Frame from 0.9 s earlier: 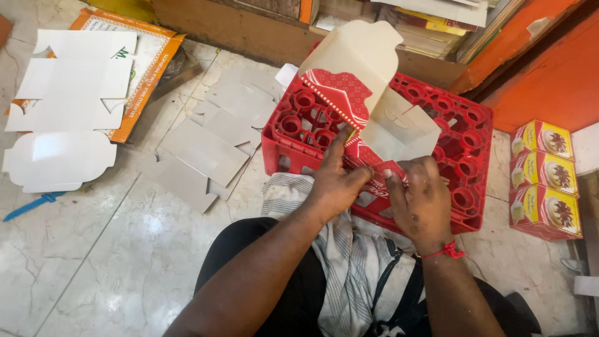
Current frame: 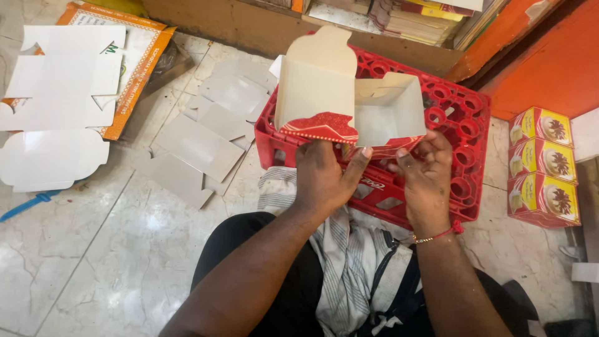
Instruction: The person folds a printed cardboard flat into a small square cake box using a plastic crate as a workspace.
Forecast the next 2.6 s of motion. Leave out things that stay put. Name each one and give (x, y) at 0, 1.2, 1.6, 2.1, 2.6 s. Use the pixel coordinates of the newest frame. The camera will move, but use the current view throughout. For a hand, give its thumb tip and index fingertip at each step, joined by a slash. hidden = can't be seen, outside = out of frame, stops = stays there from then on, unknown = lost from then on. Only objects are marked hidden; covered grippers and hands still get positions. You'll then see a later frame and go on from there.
red and yellow cardboard cake box: (360, 103) (387, 115) (395, 113) stops
left hand: (370, 152)/(342, 140) (343, 127)/(300, 105) (353, 138)/(322, 109) (371, 156)/(336, 114) (376, 162)/(362, 119)
right hand: (401, 149)/(425, 128) (389, 163)/(440, 129) (397, 156)/(454, 126) (389, 164)/(437, 125) (382, 166)/(429, 128)

